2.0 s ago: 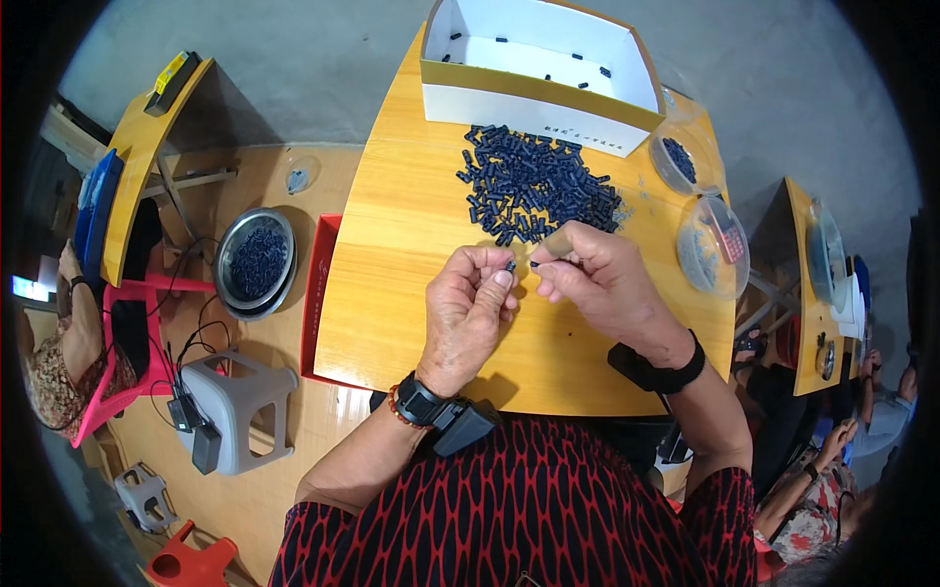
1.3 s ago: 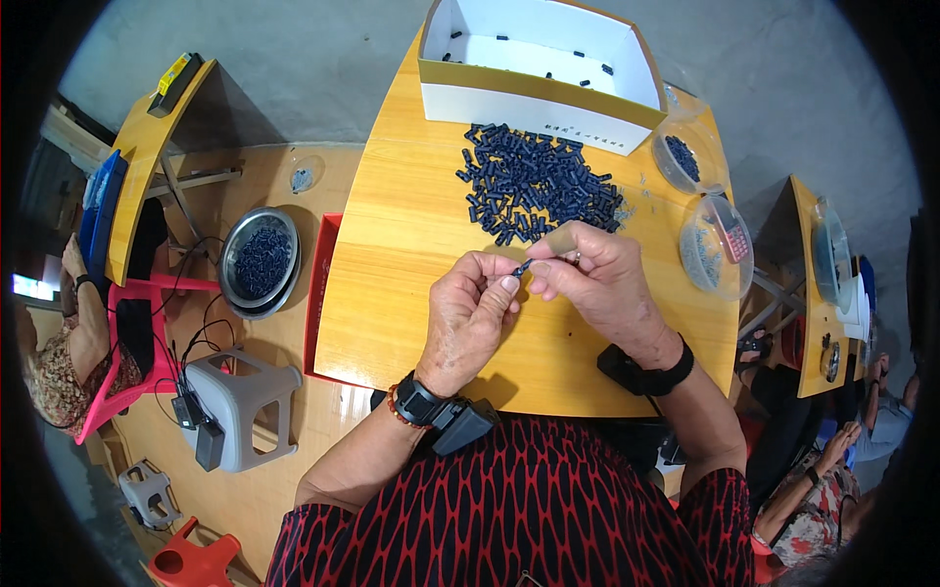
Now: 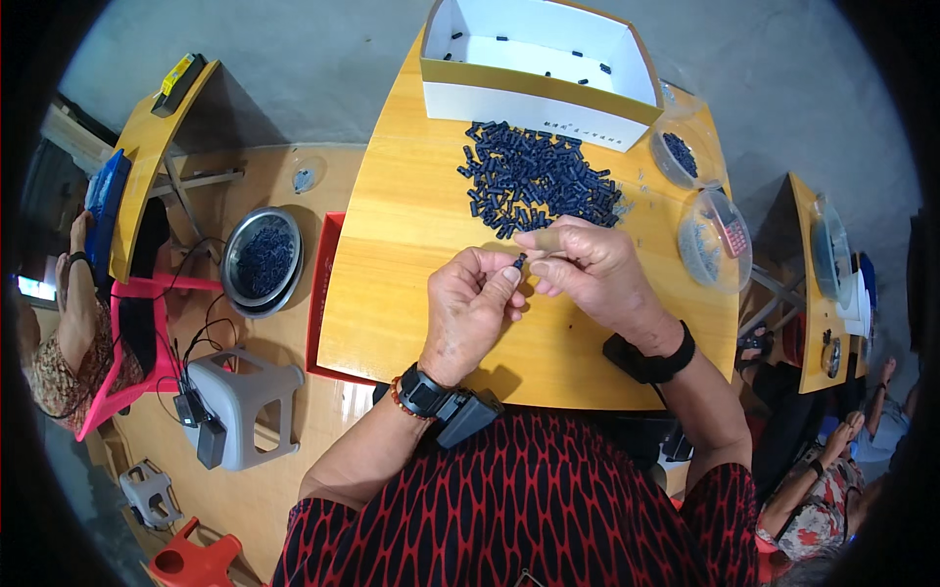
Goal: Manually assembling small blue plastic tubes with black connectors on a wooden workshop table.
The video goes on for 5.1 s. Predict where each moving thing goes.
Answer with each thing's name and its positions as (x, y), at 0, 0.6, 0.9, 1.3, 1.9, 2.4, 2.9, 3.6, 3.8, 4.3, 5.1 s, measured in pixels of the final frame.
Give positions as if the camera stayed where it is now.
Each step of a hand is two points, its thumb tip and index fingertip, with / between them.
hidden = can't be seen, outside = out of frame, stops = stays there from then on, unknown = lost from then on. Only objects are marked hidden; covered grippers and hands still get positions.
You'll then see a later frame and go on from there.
dark blue plastic tube: (519, 263) (521, 268) (522, 267) (523, 274) (522, 277) (527, 293) (534, 285) (529, 285) (493, 253) hidden hidden
thin metal pin tool: (546, 257) (549, 263) (551, 267) (547, 261) hidden hidden hidden hidden hidden (621, 302) (635, 301)
left hand: (513, 269)/(515, 266) (514, 274)/(520, 271) (513, 276)/(519, 274) (518, 277)/(523, 277) (513, 280)/(516, 281) (523, 292)/(527, 296) (524, 292)/(528, 296) (519, 285)/(522, 291) (490, 261)/(493, 263) (263, 274)/(261, 280) (289, 274)/(283, 264)
right hand: (539, 265)/(531, 256) (524, 294)/(537, 271) (536, 276)/(537, 259) (536, 269)/(537, 269) (525, 297)/(546, 286) (528, 310)/(542, 299) (531, 310)/(547, 291) (535, 303)/(544, 294) (615, 261)/(618, 253) (622, 308)/(630, 304) (625, 304)/(624, 304)

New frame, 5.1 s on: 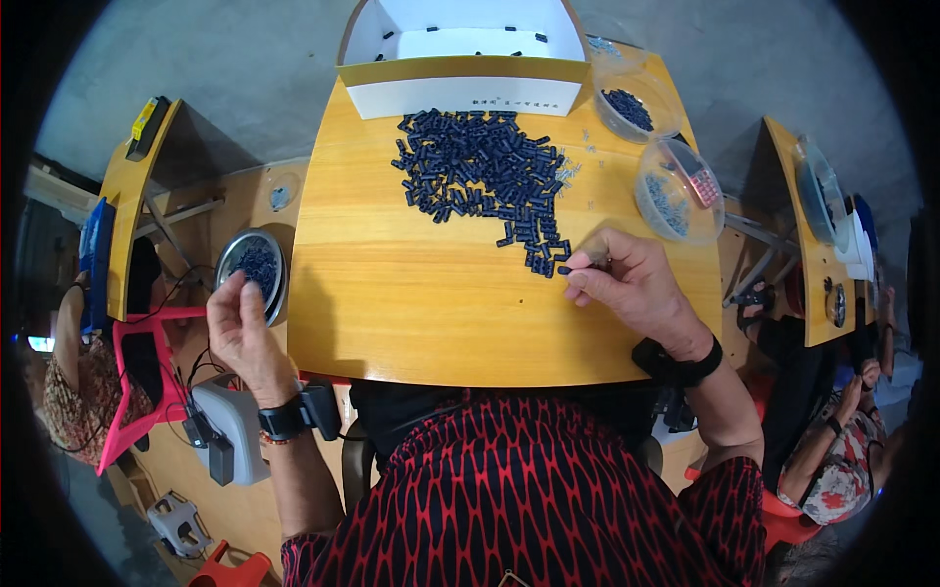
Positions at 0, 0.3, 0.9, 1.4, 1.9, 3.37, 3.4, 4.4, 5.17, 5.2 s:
dark blue plastic tube: (564, 270) (527, 283) (490, 272) (471, 257) (475, 262) (478, 268) (477, 265) (448, 241) (457, 249) (457, 249)
thin metal pin tool: (587, 267) (554, 277) (594, 210) (574, 218) (495, 248) hidden hidden (491, 192) (482, 229) (482, 229)
left hand: (252, 288)/(246, 279) (498, 300)/(495, 283) (486, 277)/(491, 264) (468, 262)/(470, 253) (474, 266)/(471, 258) (478, 271)/(473, 270) (474, 267)/(469, 266) (447, 246)/(444, 245) (454, 251)/(452, 251) (454, 251)/(452, 251)
right hand: (576, 272)/(576, 271) (548, 286)/(545, 282) (600, 216)/(604, 211) (565, 221)/(571, 220) (494, 253)/(495, 251) (495, 267)/(496, 266) (497, 257)/(498, 256) (492, 198)/(501, 197) (478, 237)/(472, 232) (478, 236)/(473, 233)

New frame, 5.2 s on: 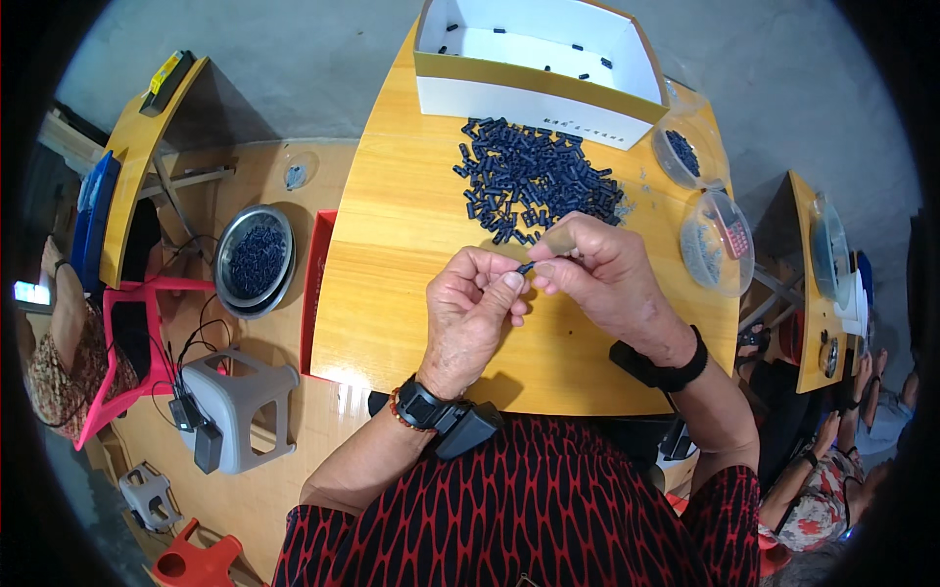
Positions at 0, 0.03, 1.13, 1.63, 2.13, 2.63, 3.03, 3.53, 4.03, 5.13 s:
dark blue plastic tube: (520, 271) (520, 272) (522, 277) (526, 271) (533, 285) (528, 288) (535, 289) (284, 224) hidden hidden
thin metal pin tool: (554, 258) (553, 258) (549, 264) hidden hidden hidden hidden (628, 231) (621, 234) hidden
left hand: (517, 274)/(515, 273) (517, 274)/(514, 273) (520, 278)/(518, 279) (509, 274)/(516, 271) (520, 288)/(525, 289) (521, 289)/(524, 291) (525, 290)/(526, 292) (288, 235)/(279, 234) (291, 311)/(292, 313) (342, 317)/(344, 317)
right hand: (548, 265)/(543, 260) (548, 264)/(543, 260) (539, 277)/(541, 273) (525, 296)/(536, 273) (534, 303)/(545, 289) (529, 310)/(541, 296) (535, 304)/(540, 284) (639, 232)/(632, 227) (635, 239)/(633, 239) (644, 272)/(641, 267)

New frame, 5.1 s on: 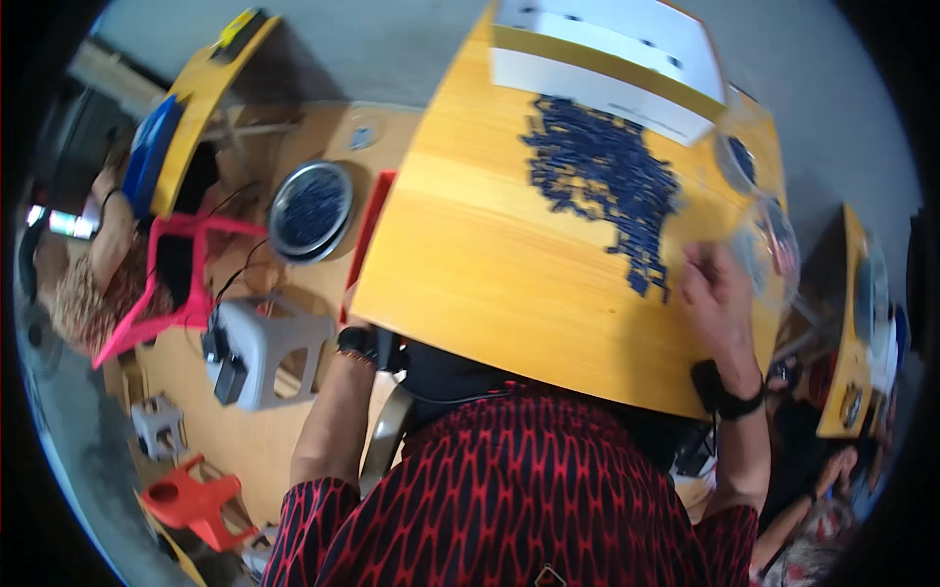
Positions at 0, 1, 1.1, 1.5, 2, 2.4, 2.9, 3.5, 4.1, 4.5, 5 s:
dark blue plastic tube: hidden hidden hidden (603, 252) (587, 243) (588, 241) (590, 244) (588, 262) (586, 264) (550, 228) (553, 232)
thin metal pin tool: hidden (687, 281) (688, 281) (682, 283) (687, 285) (640, 250) (621, 244) (617, 262) (606, 234) (598, 217) (591, 226)
left hand: (388, 275)/(390, 275) (572, 261)/(579, 252) (587, 258)/(592, 247) (591, 256)/(595, 244) (581, 244)/(588, 230) (575, 231)/(581, 229) (576, 243)/(579, 239) (584, 263)/(583, 260) (582, 261)/(580, 259) (550, 235)/(547, 228) (551, 236)/(548, 231)
right hand: (690, 266)/(688, 261) (681, 281)/(681, 278) (681, 282)/(680, 279) (674, 286)/(674, 284) (681, 286)/(681, 279) (627, 252)/(625, 244) (606, 243)/(604, 237) (607, 266)/(597, 261) (607, 270)/(604, 265) (601, 222)/(607, 220) (596, 232)/(605, 233)

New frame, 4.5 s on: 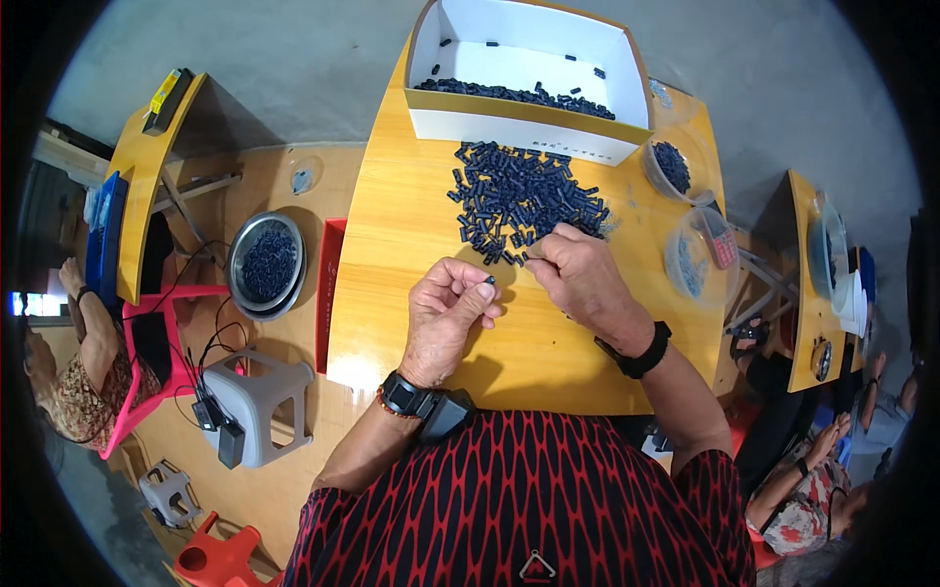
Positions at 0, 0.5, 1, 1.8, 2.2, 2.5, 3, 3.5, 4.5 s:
small black connector: hidden hidden (526, 272) (509, 280) (506, 278) hidden hidden hidden hidden
thin metal pin tool: (533, 258) (528, 266) (542, 270) (531, 275) (528, 274) (517, 280) (517, 279) (517, 278) hidden
right hand: (536, 262)/(542, 260) (533, 271)/(542, 270) (537, 275)/(542, 271) (523, 278)/(515, 272) (520, 275)/(517, 275) (527, 285)/(523, 279) (522, 289)/(517, 288) (514, 283)/(514, 275) (501, 304)/(519, 292)

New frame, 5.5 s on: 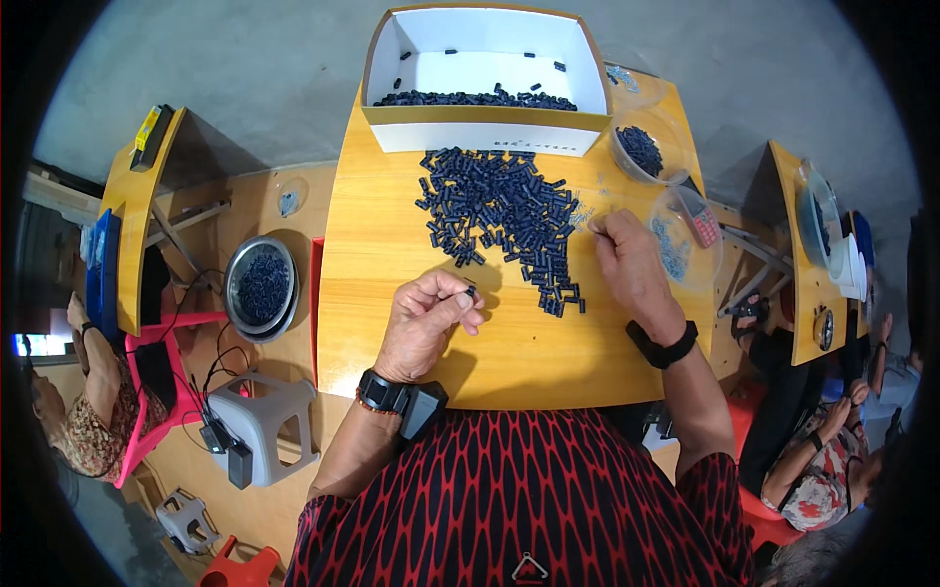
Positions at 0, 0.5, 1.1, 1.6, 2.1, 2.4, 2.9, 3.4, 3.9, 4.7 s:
dark blue plastic tube: (470, 292) (409, 296) hidden hidden hidden hidden hidden hidden hidden hidden
thin metal pin tool: (601, 233) (585, 238) (588, 236) (589, 238) (589, 241) (594, 244) (600, 267) (608, 297) (607, 298) (598, 305)
left hand: (464, 297)/(465, 298) (402, 304)/(403, 301) (258, 347)/(260, 350) (315, 352)/(318, 348) (309, 353)/(309, 351) (260, 356)/(254, 355) (312, 312)/(308, 303) (523, 312)/(543, 297) (521, 312)/(531, 301) (510, 309)/(515, 297)
right hand: (600, 236)/(600, 230) (590, 239)/(591, 235) (591, 239)/(593, 235) (591, 235)/(601, 234) (592, 240)/(601, 237) (593, 241)/(602, 239) (594, 272)/(592, 260) (599, 305)/(596, 294) (597, 303)/(597, 293) (590, 311)/(585, 307)

